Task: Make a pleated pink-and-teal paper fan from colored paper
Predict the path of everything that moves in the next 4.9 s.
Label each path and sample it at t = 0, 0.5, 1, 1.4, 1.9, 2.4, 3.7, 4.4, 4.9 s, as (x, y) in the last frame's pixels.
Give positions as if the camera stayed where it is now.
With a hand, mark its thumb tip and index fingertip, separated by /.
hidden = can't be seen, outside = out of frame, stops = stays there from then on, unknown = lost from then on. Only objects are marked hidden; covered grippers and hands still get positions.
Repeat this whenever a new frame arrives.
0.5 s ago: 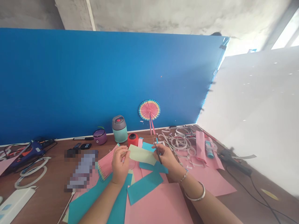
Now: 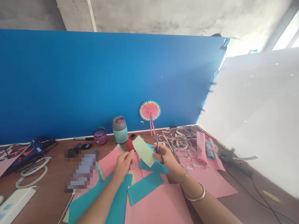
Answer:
light green paper rectangle: (144, 151) (141, 153) (132, 144) stops
black-handled scissors: (158, 148) (153, 153) (152, 154) (148, 159) stops
left hand: (135, 151)/(135, 159) (139, 155)/(138, 152) (130, 150)/(128, 147) stops
right hand: (153, 155)/(153, 149) (150, 162)/(149, 154) (149, 161)/(149, 161) (146, 168)/(147, 170) stops

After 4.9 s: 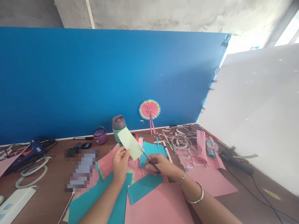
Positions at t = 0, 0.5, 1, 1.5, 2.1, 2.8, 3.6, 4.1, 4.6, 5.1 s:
light green paper rectangle: (130, 144) (130, 144) (130, 144) (130, 144) (131, 144) (135, 146) (136, 147) stops
left hand: (130, 149)/(128, 147) (130, 149)/(128, 147) (130, 149)/(127, 147) (130, 149)/(127, 147) (131, 149)/(129, 147) (135, 151)/(133, 149) (136, 151)/(135, 150) (137, 151)/(135, 150) (136, 152)/(135, 150) (134, 150)/(135, 149)

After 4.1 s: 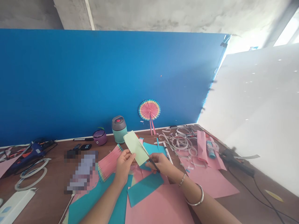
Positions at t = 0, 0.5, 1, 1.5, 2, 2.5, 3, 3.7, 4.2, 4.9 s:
light green paper rectangle: (136, 148) (136, 148) (136, 150) (137, 153) (140, 156) (140, 156) (140, 156) (141, 157) (142, 160) (143, 163)
left hand: (137, 153)/(135, 151) (136, 153)/(135, 151) (134, 151)/(135, 150) (136, 152)/(138, 154) (139, 154)/(141, 157) (139, 154)/(142, 157) (139, 154)/(142, 157) (138, 153)/(141, 156) (138, 153)/(141, 157) (140, 154)/(141, 162)
right hand: (145, 165)/(148, 164) (145, 165)/(148, 164) (145, 166)/(148, 166) (145, 169)/(146, 165) (152, 168)/(146, 164) (152, 168)/(146, 164) (152, 168)/(147, 165) (153, 168)/(148, 165) (151, 168)/(146, 165) (150, 167)/(146, 164)

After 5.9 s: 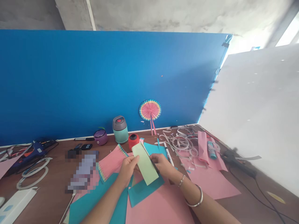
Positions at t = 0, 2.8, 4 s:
light green paper rectangle: (145, 164) outside (143, 158)
black-handled scissors: (151, 160) (149, 144) (149, 144)
teal paper rectangle: (146, 190) (154, 159) (156, 166)
left hand: (142, 156)/(144, 163) outside (135, 163)/(140, 154)
right hand: (148, 167)/(147, 164) (157, 149)/(162, 151) (153, 152)/(154, 155)

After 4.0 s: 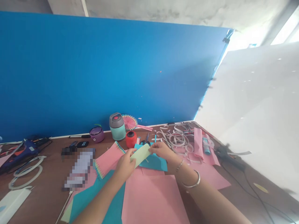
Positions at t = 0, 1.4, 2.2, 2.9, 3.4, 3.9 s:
round pleated paper fan: (129, 123) (140, 109) stops
left hand: (133, 160)/(137, 151) (133, 158)/(139, 153) (121, 142)/(121, 138) (126, 177)/(130, 175) (130, 189)/(133, 178) (133, 188)/(140, 169)
right hand: (150, 148)/(151, 151) (139, 127)/(142, 127) (127, 212)/(120, 203) (145, 176)/(140, 174) (177, 147)/(173, 149) (161, 143)/(162, 147)

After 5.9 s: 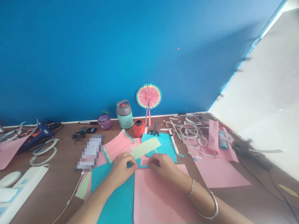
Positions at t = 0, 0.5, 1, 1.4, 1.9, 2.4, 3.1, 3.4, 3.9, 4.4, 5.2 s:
thin teal paper strip: (144, 167) (143, 167) (143, 167) (143, 167) (144, 167) (144, 168) (144, 168) (144, 168) (146, 168) (147, 168) (151, 168)
left hand: (137, 165)/(136, 169) (135, 165)/(136, 169) (134, 165)/(136, 168) (134, 165)/(135, 168) (134, 165)/(135, 169) (134, 166)/(135, 169) (134, 166)/(135, 169) (133, 167)/(135, 166) (139, 168)/(150, 170) (142, 172)/(149, 172) (142, 173)/(149, 169)
right hand: (154, 164)/(151, 169) (156, 166)/(151, 168) (156, 167)/(150, 167) (157, 167)/(150, 167) (157, 168)/(150, 167) (157, 168)/(147, 161) (158, 167)/(149, 158) (157, 167)/(148, 158) (156, 168)/(148, 158) (157, 168)/(148, 158) (162, 166)/(153, 158)

